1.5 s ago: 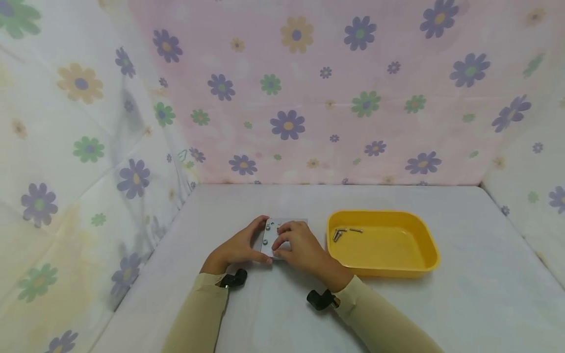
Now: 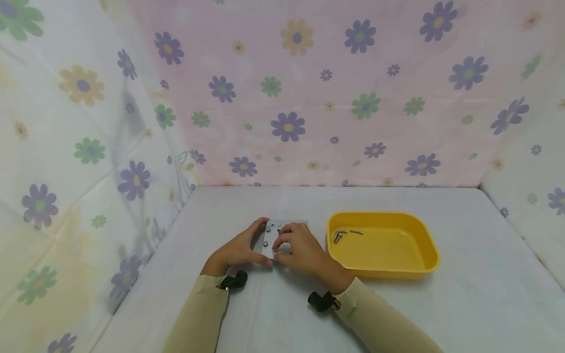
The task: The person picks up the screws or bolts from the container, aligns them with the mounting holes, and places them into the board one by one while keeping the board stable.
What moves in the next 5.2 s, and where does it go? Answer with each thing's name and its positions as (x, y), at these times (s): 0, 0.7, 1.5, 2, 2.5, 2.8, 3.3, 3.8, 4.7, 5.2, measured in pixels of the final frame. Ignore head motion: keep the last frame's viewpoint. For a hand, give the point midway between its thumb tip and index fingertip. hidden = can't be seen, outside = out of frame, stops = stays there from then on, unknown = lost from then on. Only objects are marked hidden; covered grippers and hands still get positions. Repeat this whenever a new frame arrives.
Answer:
right hand: (269, 253) (273, 246) (288, 237) (301, 230) (309, 228) (320, 226) (332, 225) (338, 227) (337, 237) (337, 239)

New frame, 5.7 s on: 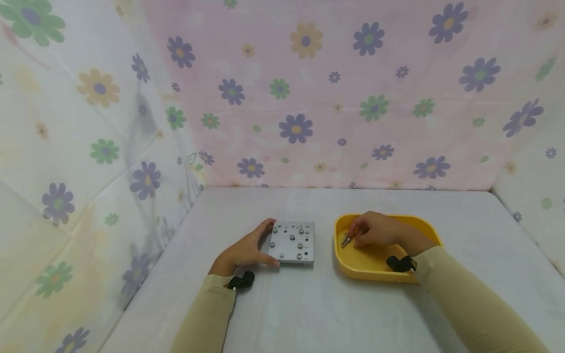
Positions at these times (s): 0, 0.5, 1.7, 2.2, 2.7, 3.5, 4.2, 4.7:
thick silver bolt: (347, 242) (347, 245) (347, 245) (353, 242) (353, 234) (344, 228) (329, 232) (321, 238)
right hand: (346, 240) (346, 243) (345, 243) (348, 238) (349, 232) (340, 223) (325, 230) (315, 236)

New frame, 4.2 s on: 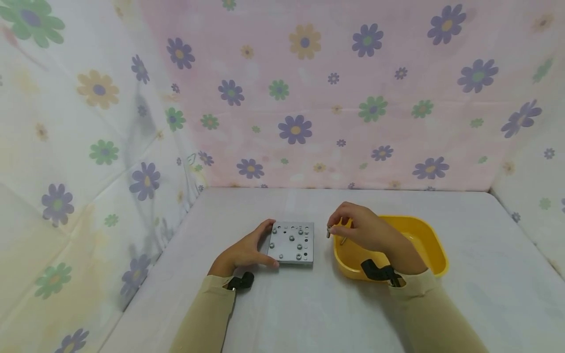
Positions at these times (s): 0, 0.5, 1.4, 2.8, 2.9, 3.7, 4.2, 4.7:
thick silver bolt: (328, 232) (320, 239) (310, 248) (307, 252) stops
right hand: (324, 230) (314, 237) (303, 246) (298, 249) stops

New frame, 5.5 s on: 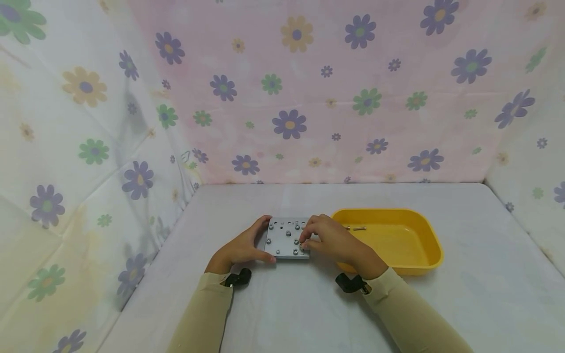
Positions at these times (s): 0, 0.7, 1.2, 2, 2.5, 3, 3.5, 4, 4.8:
right hand: (295, 246) (296, 248) (296, 250) (296, 251) (297, 251) (297, 251) (297, 241) (304, 233) (318, 222)

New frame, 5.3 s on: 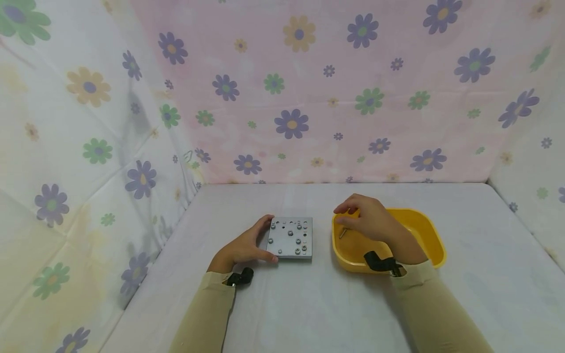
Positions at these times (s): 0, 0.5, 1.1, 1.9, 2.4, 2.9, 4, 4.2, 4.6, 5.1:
thin silver screw: (362, 229) (362, 229) (362, 229) hidden hidden hidden (349, 234) (349, 234) (347, 231) (344, 225)
right hand: (330, 217) (338, 217) (344, 217) (348, 228) (346, 232) (344, 233) (347, 235) (346, 235) (345, 230) (342, 224)

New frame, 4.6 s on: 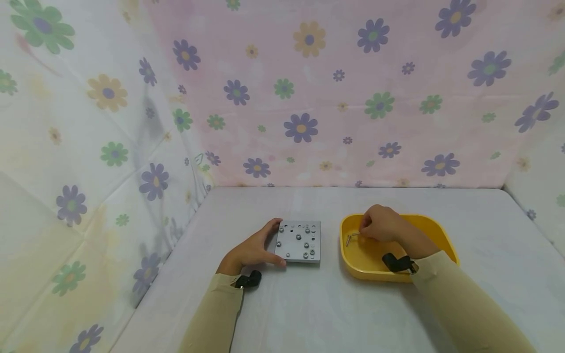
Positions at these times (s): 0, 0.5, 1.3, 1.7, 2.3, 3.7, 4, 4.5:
thin silver screw: (356, 235) (353, 229) (342, 223) (337, 221) (332, 220) (318, 228) (316, 232) (316, 235)
right hand: (354, 234) (351, 228) (340, 222) (334, 220) (329, 219) (312, 228) (311, 231) (310, 234)

